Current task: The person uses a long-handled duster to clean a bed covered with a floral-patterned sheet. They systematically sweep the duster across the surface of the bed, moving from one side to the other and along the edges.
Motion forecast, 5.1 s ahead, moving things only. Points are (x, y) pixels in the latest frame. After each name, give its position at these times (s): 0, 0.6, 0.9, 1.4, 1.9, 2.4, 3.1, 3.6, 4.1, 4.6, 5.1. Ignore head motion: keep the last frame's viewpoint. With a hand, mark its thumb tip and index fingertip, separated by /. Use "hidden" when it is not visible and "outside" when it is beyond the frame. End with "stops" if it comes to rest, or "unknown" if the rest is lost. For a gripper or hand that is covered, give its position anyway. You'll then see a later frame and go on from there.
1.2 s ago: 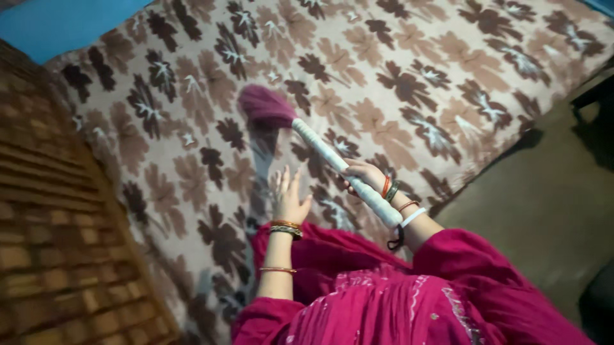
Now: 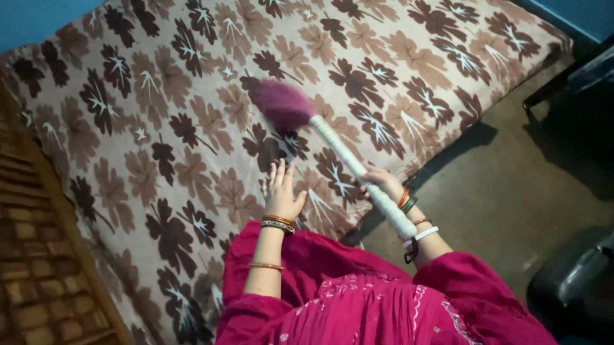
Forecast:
white-handled duster with purple bristles: (341, 150) (373, 146) (404, 97) (483, 67) (409, 88) (505, 30) outside outside outside outside outside
left hand: (305, 192)/(292, 163) (329, 176)/(321, 145) (361, 146)/(353, 113) (399, 118)/(391, 90) (397, 92)/(394, 61) (415, 84)/(412, 56) (524, 44)/(519, 18) (547, 8)/outside outside outside outside
right hand: (365, 174)/(357, 166) (387, 170)/(379, 156) (425, 123)/(413, 110) (467, 94)/(469, 86) (434, 93)/(414, 93) (499, 58)/(495, 47) outside outside outside outside outside

